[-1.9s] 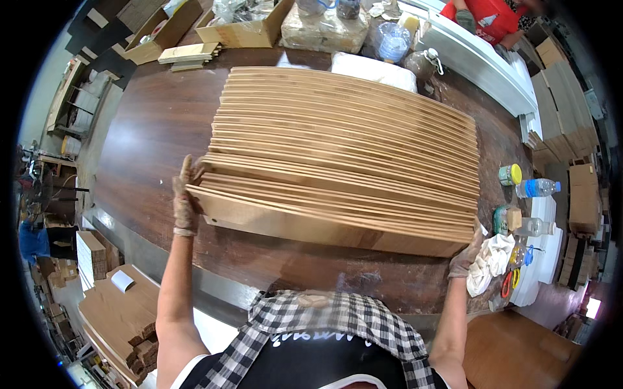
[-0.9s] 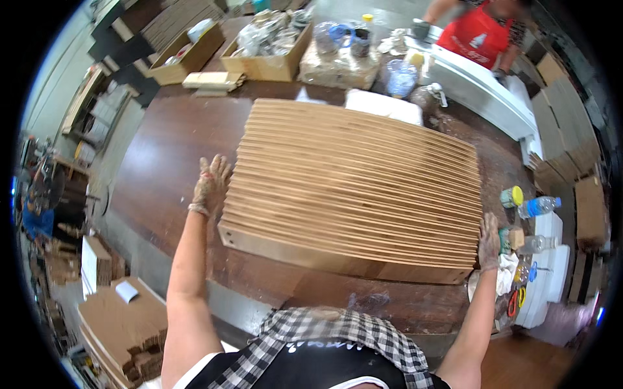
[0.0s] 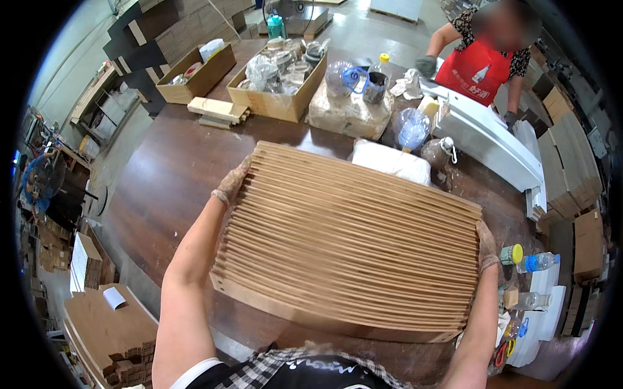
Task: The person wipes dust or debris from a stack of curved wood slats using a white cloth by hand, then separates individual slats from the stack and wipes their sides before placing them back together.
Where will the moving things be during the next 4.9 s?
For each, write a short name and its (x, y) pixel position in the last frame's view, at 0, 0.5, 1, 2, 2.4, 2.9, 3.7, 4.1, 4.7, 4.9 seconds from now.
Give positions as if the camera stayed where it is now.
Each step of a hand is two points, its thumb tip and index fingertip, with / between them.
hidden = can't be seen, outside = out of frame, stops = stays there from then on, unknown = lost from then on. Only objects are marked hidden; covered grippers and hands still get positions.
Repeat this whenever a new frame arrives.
small tan sanding block: (511, 298) (511, 298) (511, 298) (515, 283) (463, 273) (408, 202) (338, 172) (262, 149) (252, 144) (281, 133)
left hand: (248, 154)/(260, 167) (264, 242)/(252, 204) (313, 322)/(317, 296) (304, 317)/(304, 293) (309, 321)/(310, 297) (292, 315)/(305, 301) (246, 296)/(213, 256) (246, 296)/(222, 261) stops
right hand: (477, 222)/(470, 218) (469, 262)/(482, 240) (384, 300)/(395, 280) (509, 281)/(520, 269) (469, 275)/(467, 262) (423, 201)/(425, 187) (351, 170)/(358, 147) (271, 149)/(275, 125) (263, 144)/(267, 123) (281, 136)/(287, 119)

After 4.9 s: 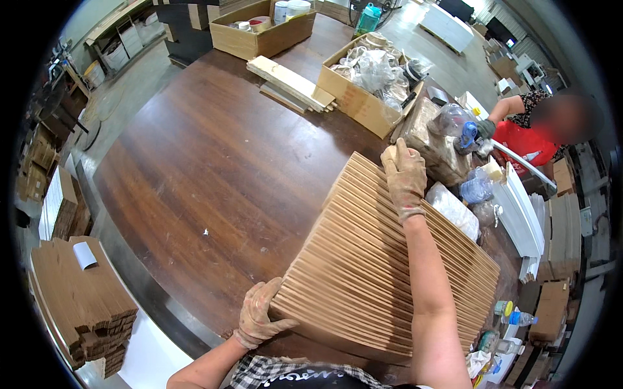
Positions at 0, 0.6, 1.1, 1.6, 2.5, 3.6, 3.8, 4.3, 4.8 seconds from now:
small tan sanding block: (389, 156) (379, 184) (425, 208) (459, 227) (485, 253) (497, 272) (507, 275) (506, 289) (507, 283)
left hand: (299, 322)/(279, 284) (294, 319)/(274, 280) (286, 319)/(260, 277) (277, 313)/(247, 269) (259, 306)/(228, 259) (252, 298)/(227, 255) (252, 297)/(227, 255) (258, 298)/(232, 256) (245, 284)/(219, 260)
right hand: (379, 155)/(390, 139) (381, 187)/(393, 165) (420, 207)/(430, 190) (450, 224)/(458, 213) (478, 250)/(482, 239) (492, 271)/(496, 264) (498, 269)/(503, 261) (501, 283)/(508, 277) (498, 276)/(506, 267)

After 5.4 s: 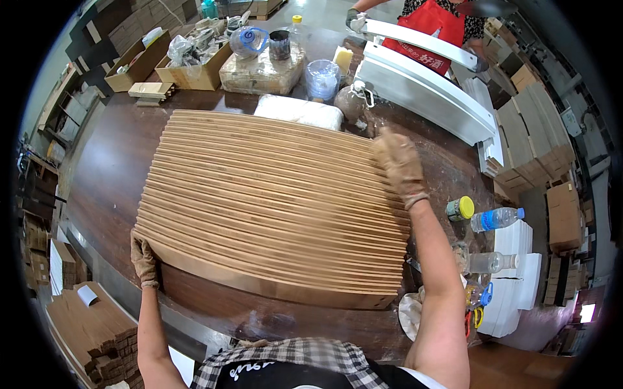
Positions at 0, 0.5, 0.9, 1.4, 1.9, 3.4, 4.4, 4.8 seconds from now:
small tan sanding block: (381, 148) (316, 152) (385, 139) (375, 135) (329, 129) (190, 135) (163, 144) (156, 168)
left hand: (145, 239)/(134, 229) (145, 238)/(135, 229) (148, 238)/(139, 229) (149, 239)/(140, 230) (154, 242)/(143, 231) (162, 249)/(148, 237) stops
right hand: (382, 151)/(385, 131) (324, 153)/(327, 127) (378, 141)/(382, 124) (374, 137)/(381, 120) (317, 128)/(321, 114) (190, 139)/(185, 121) (168, 141)/(161, 125) (158, 165)/(152, 151)

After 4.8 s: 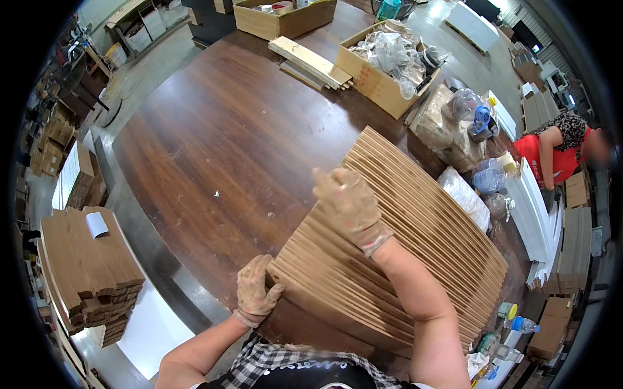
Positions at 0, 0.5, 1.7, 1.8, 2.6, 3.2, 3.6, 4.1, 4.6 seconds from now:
small tan sanding block: (324, 189) (362, 169) (389, 224) (419, 224) (446, 251) (484, 277) (486, 293) (489, 302) (493, 307)
left hand: (286, 286)/(267, 257) (287, 284)/(268, 255) (278, 273)/(258, 246) (274, 274)/(253, 246) (257, 258)/(245, 235) (245, 253)/(229, 228) (242, 246)/(226, 222) (251, 248)/(231, 218) (248, 243)/(227, 216)
right hand: (326, 186)/(327, 165) (359, 169)/(360, 150) (397, 231)/(402, 215) (413, 234)/(415, 218) (445, 257)/(452, 245) (481, 280)/(487, 269) (482, 298)/(484, 289) (483, 306)/(486, 300) (489, 308)/(494, 303)

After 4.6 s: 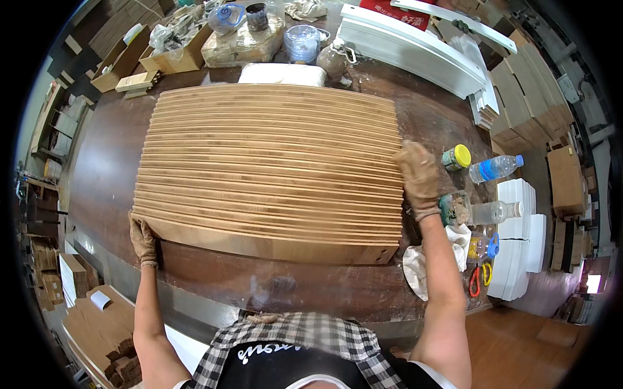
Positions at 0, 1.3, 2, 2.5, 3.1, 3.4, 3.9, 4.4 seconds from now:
small tan sanding block: (402, 157) (219, 167) (250, 133) (213, 130) (153, 178) (144, 171) (140, 185) (166, 161)
left hand: (143, 219)/(130, 211) (154, 218)/(139, 208) (159, 224)/(144, 214) stops
right hand: (398, 161)/(398, 150) (227, 171)/(221, 156) (241, 136)/(240, 118) (210, 133)/(204, 114) (156, 183)/(148, 171) (148, 174)/(140, 167) (140, 186)/(139, 183) (167, 166)/(162, 154)

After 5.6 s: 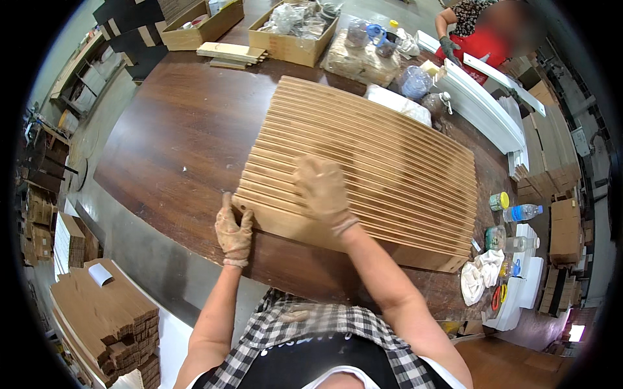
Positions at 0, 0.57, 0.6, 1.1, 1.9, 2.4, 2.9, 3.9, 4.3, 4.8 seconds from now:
small tan sanding block: (304, 169) (362, 182) (376, 183) (424, 192) (443, 212) (447, 224) (417, 231) (411, 228) (432, 213) (443, 210)
left hand: (252, 211)/(228, 194) (233, 205)/(212, 194) (232, 205)/(211, 194) (223, 202)/(207, 193) (219, 197)/(204, 187) (219, 197)/(204, 188) (220, 197)/(207, 187) (228, 201)/(213, 192) (237, 204)/(220, 192) (238, 203)/(222, 192)
right hand: (299, 182)/(301, 165) (365, 191)/(364, 178) (373, 190)/(372, 177) (421, 197)/(422, 187) (440, 223)/(439, 214) (444, 233)/(446, 223) (412, 239)/(414, 229) (405, 228)/(418, 209) (424, 211)/(429, 197) (435, 205)/(442, 191)

